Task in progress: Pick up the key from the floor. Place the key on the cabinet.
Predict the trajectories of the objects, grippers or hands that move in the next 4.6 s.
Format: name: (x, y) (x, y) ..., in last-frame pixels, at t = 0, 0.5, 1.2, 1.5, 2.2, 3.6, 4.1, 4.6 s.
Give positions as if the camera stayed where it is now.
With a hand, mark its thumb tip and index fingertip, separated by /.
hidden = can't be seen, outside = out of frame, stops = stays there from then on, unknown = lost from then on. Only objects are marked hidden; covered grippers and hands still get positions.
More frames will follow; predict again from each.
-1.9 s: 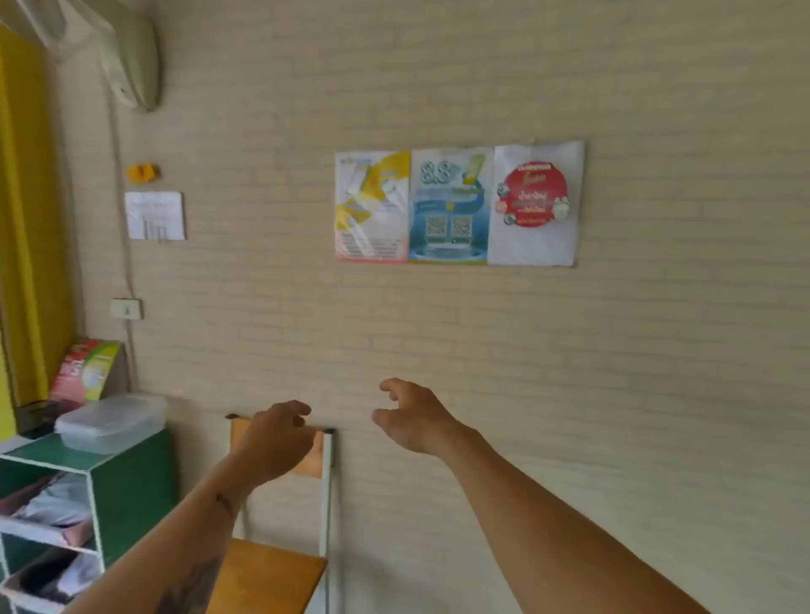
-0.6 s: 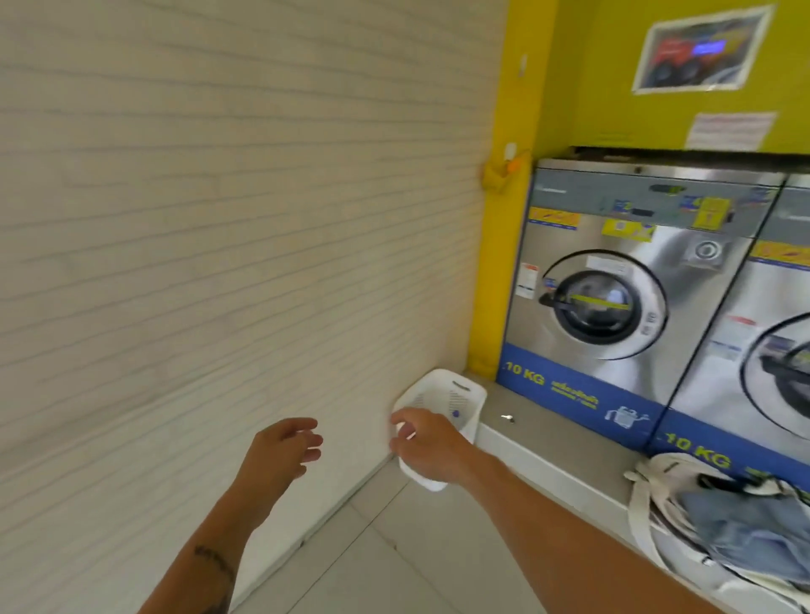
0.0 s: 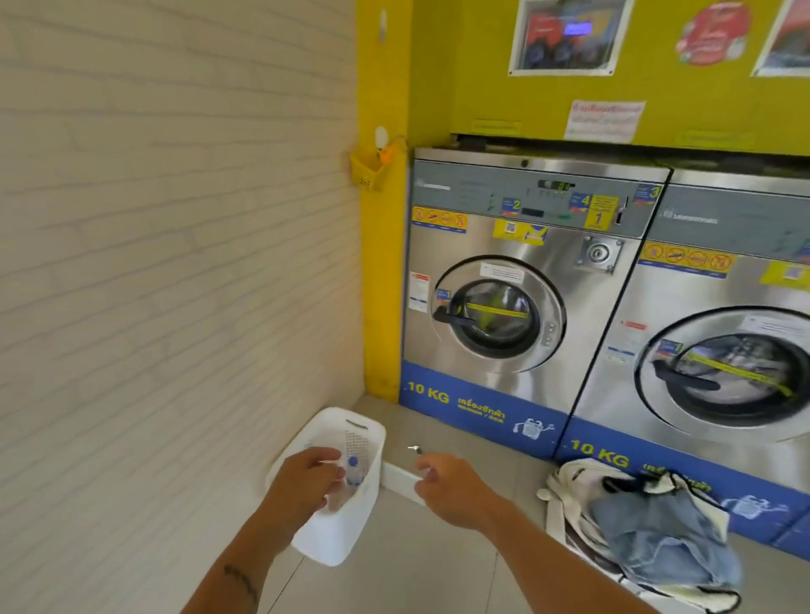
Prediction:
small bunch of metal keys: (415, 449) (415, 449) (415, 449) (415, 449) (420, 444) (423, 335) hidden hidden
left hand: (339, 465)/(345, 454) (418, 382)/(423, 378) (426, 427)/(432, 429) (421, 452)/(423, 440) (417, 453)/(419, 452) (419, 332)/(425, 335) (366, 384)/(376, 377) outside
right hand: (424, 481)/(419, 472) (469, 402)/(469, 395) (454, 432)/(454, 427) (446, 449)/(445, 440) (437, 465)/(441, 449) (460, 345)/(455, 344) (414, 372)/(396, 362) outside

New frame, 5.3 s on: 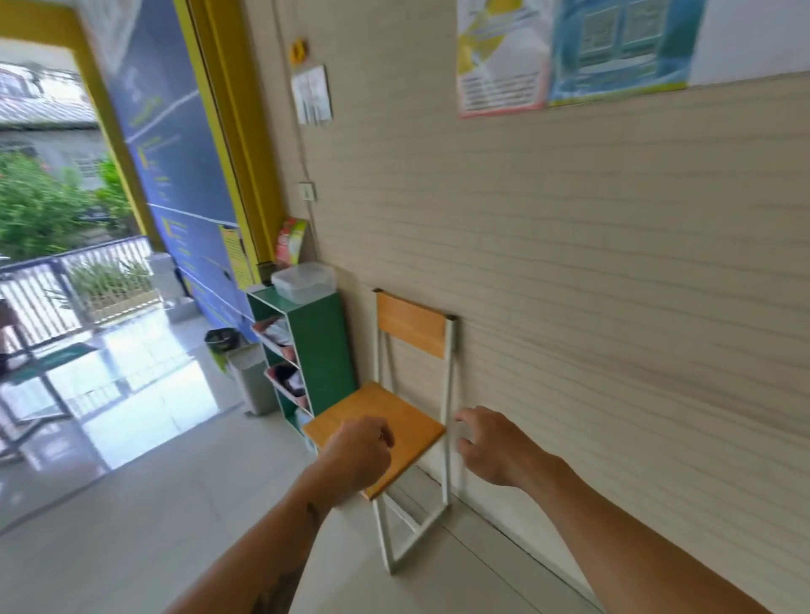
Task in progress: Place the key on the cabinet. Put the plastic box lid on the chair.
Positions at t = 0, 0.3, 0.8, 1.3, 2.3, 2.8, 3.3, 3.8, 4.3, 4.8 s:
small bunch of metal keys: hidden (328, 372) (212, 326) (212, 290) (265, 274) (283, 291) (280, 287) (278, 291) hidden hidden
left hand: (373, 443)/(395, 448) (319, 370)/(338, 372) (213, 325)/(225, 324) (212, 287)/(222, 285) (258, 272)/(267, 270) (274, 288)/(283, 285) (272, 282)/(279, 280) stops
right hand: (460, 436)/(457, 413) (382, 361)/(383, 349) (261, 324)/(265, 319) (250, 288)/(255, 284) (276, 269)/(283, 265) (274, 280)/(285, 267) (272, 281)/(287, 268) stops

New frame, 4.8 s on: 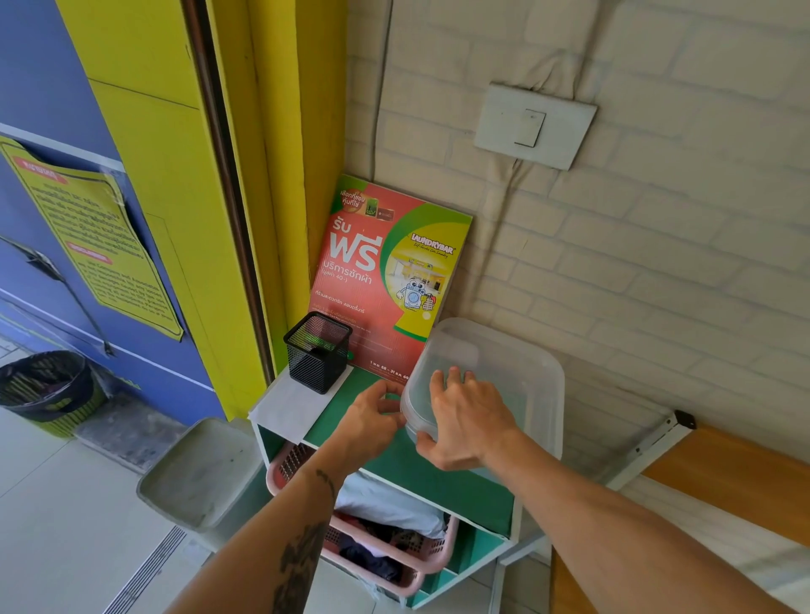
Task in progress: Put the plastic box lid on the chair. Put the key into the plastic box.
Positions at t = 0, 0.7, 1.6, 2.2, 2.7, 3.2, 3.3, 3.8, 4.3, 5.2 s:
translucent plastic box lid: (489, 390) (489, 387) (488, 388) (492, 390) (502, 386) (562, 421) (583, 431) outside outside outside
left hand: (400, 423)/(409, 402) (403, 422)/(410, 400) (420, 362)/(424, 342) (447, 373)/(434, 340) (462, 364)/(449, 327) (517, 406)/(506, 358) (542, 425)/(530, 374) outside/(734, 542) outside outside
right hand: (423, 435)/(443, 370) (427, 412)/(446, 370) (516, 393)/(536, 356) (525, 386)/(552, 365) (541, 379)/(570, 355) (598, 431)/(638, 399) (627, 449)/(667, 416) outside outside outside

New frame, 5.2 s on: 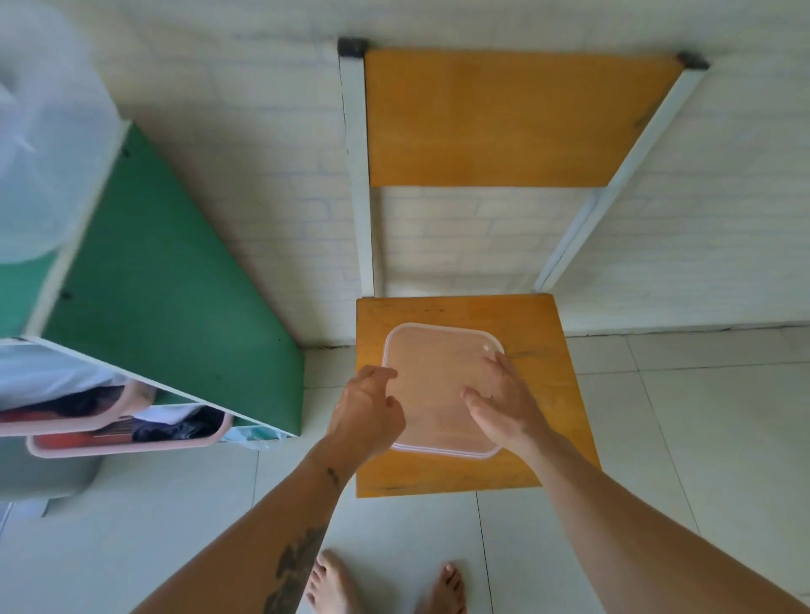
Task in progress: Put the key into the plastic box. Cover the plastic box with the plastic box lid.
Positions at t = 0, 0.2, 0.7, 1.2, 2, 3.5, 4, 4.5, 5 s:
left hand: (390, 396)/(399, 367) (365, 386)/(393, 360) outside/(22, 222) outside outside outside outside outside (314, 332)/(352, 323)
right hand: (464, 385)/(482, 351) (460, 372)/(467, 336) (188, 185)/(244, 116) outside outside outside outside outside/(82, 53) (426, 391)/(452, 346)

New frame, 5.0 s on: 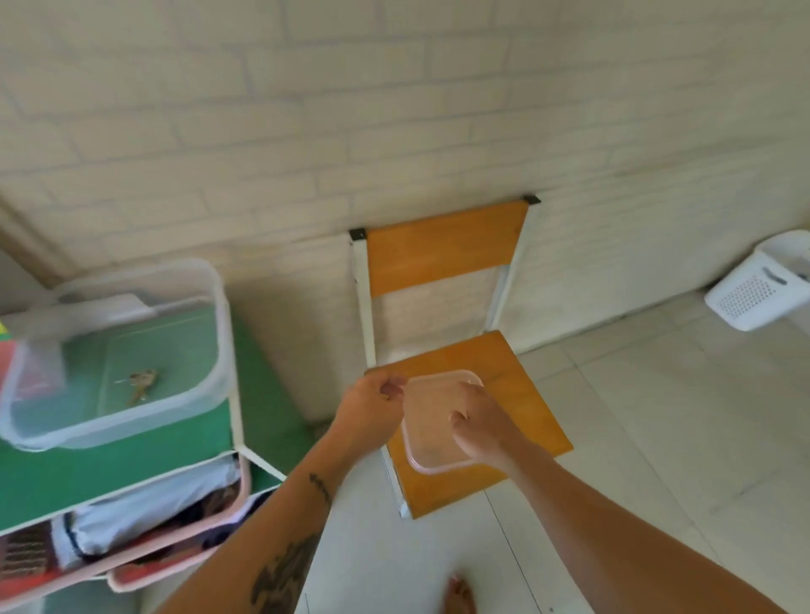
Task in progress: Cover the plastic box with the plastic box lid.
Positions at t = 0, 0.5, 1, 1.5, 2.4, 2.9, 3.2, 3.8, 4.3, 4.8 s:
translucent plastic box lid: (442, 420) (442, 420) (445, 415) (444, 405) (259, 317) (77, 330) (80, 337) (104, 337) (110, 338) (111, 339)
left hand: (394, 393)/(411, 383) (430, 428)/(415, 411) (424, 440)/(414, 413) (410, 411)/(402, 387) (178, 339)/(162, 281) outside outside (31, 370)/(22, 328) (46, 337)/(44, 290) (53, 335)/(60, 289)
right hand: (454, 410)/(457, 381) (484, 435)/(483, 413) (472, 427)/(474, 404) (469, 412)/(481, 393) (309, 339)/(343, 285) (129, 338)/(167, 280) (127, 337)/(160, 289) (145, 337)/(172, 293) (141, 309)/(160, 260) (139, 314)/(157, 265)

